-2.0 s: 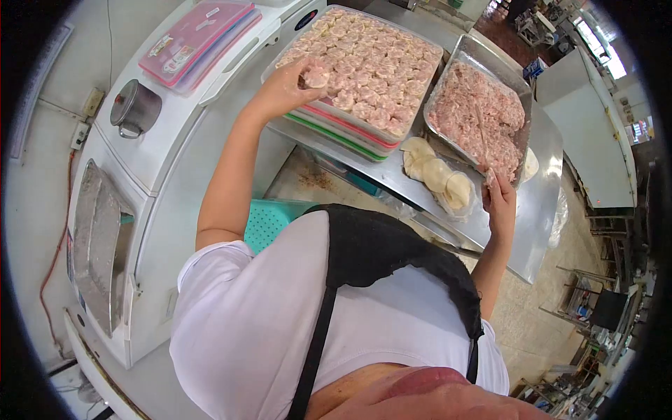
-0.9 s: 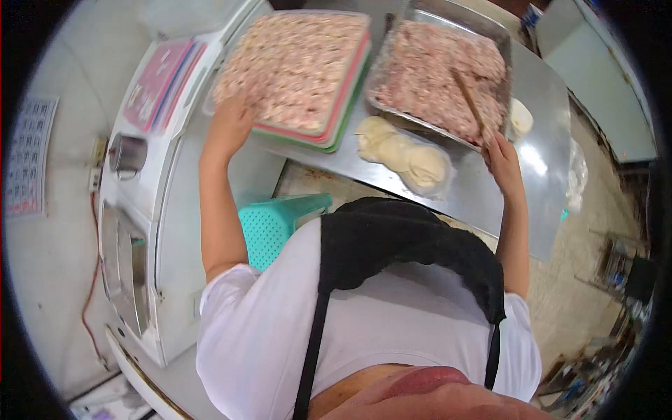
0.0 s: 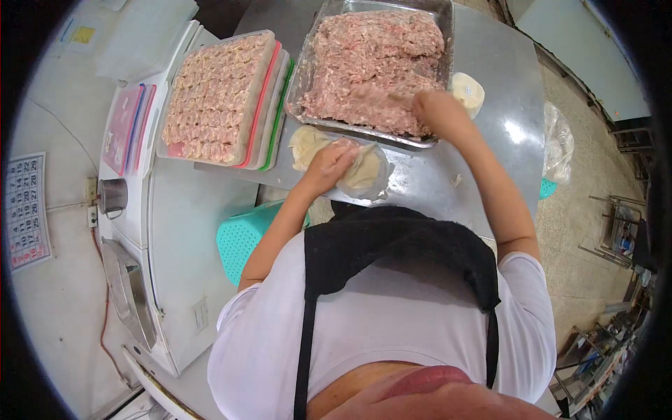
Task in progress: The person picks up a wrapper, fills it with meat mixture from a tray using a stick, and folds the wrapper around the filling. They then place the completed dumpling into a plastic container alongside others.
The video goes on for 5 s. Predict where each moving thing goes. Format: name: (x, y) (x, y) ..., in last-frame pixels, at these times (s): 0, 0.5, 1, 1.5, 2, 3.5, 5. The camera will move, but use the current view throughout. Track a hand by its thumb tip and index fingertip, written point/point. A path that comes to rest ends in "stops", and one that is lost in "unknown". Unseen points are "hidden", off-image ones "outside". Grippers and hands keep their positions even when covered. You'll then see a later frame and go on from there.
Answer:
wooden filling stick: (404, 99) (399, 95) (414, 86) (402, 94) (377, 85) (404, 92) (309, 110)
round dumpling wrapper: (359, 165) (314, 135) (328, 118) (309, 147) (303, 110) (363, 81) (262, 101)
left hand: (357, 152)/(357, 152) (306, 115)/(317, 109) (315, 105)/(334, 105) (303, 134)/(316, 131) (289, 99)/(297, 91) (372, 97)/(377, 69) (277, 115)/(268, 86)
right hand: (421, 103)/(425, 105) (411, 105)/(414, 106) (420, 89)/(427, 98) (397, 97)/(409, 100) (385, 90)/(393, 100) (426, 102)/(419, 95) (351, 126)/(351, 113)

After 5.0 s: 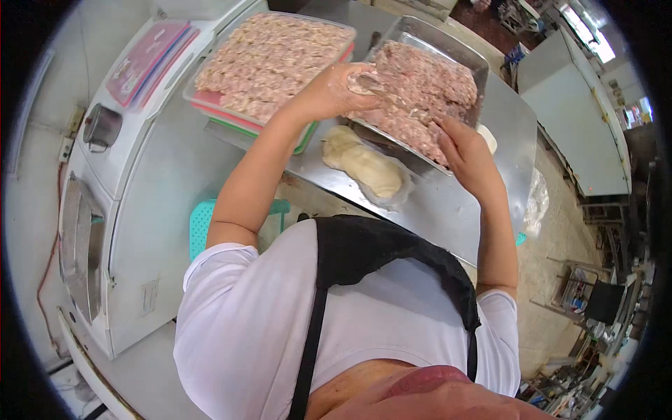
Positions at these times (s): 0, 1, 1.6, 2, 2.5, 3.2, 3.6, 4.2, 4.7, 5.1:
wooden filling stick: (407, 108) (394, 103) (465, 107) (455, 120) (461, 117) (410, 121) (441, 98) (442, 116) (433, 108) (451, 80)
round dumpling wrapper: (362, 83) (211, 84) hidden hidden hidden hidden hidden hidden hidden hidden
round dumpling wrapper: hidden hidden (391, 172) (402, 174) (385, 155) (358, 131) (395, 85) (415, 102) (403, 86) (411, 63)
left hand: (375, 100)/(369, 73) (208, 93)/(214, 77) (254, 91)/(247, 85) (391, 169)/(397, 159) (390, 155)/(387, 152) (360, 119)/(363, 120) (380, 67)/(391, 67) (408, 80)/(414, 88) (379, 55)/(408, 68) (404, 53)/(412, 48)
right hand: (441, 134)/(439, 124) (403, 131)/(394, 128) (487, 114)/(491, 121) (473, 130)/(474, 133) (470, 120)/(469, 123) (417, 121)/(421, 126) (446, 108)/(438, 121) (452, 130)/(452, 126) (457, 125)/(457, 123) (472, 111)/(464, 110)

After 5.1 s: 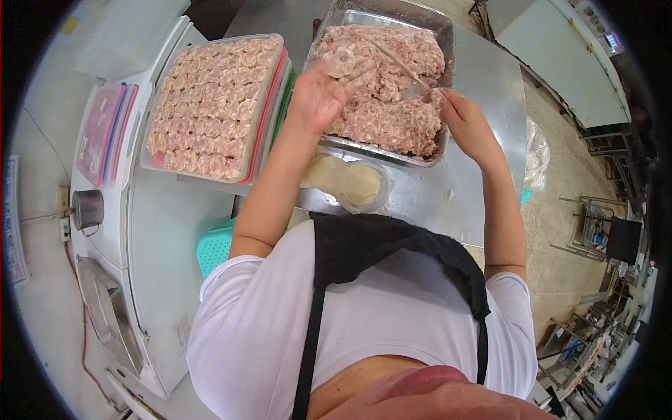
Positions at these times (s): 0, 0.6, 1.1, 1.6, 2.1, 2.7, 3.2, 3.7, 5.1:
wooden filling stick: (401, 66) (412, 112) (436, 111) (419, 104) (415, 122) (327, 142) (294, 127) (301, 145) (435, 81)
round dumpling wrapper: (342, 64) (376, 105) (379, 100) (377, 98) (387, 116) (280, 134) (135, 160) (148, 155) hidden
left hand: (331, 54)/(343, 41) (384, 118)/(384, 87) (388, 116)/(362, 75) (393, 110)/(385, 93) (400, 129)/(407, 94) (299, 147)/(293, 122) (150, 165)/(144, 136) (155, 158)/(145, 130) (371, 190)/(374, 178)
right hand: (434, 99)/(425, 97) (433, 124)/(424, 112) (468, 119)/(462, 112) (450, 122)/(444, 111) (460, 135)/(452, 128) (364, 159)/(361, 144) (318, 151)/(314, 135) (319, 178)/(316, 171) (455, 84)/(455, 84)

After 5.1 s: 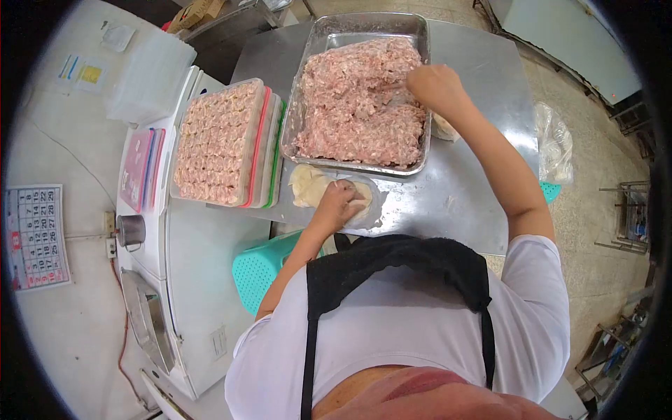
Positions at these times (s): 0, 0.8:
wooden filling stick: (399, 86) (376, 127)
round dumpling wrapper: (357, 196) (324, 147)
left hand: (358, 204)/(360, 192) (309, 137)/(319, 131)
right hand: (420, 84)/(421, 84) (391, 135)/(401, 144)

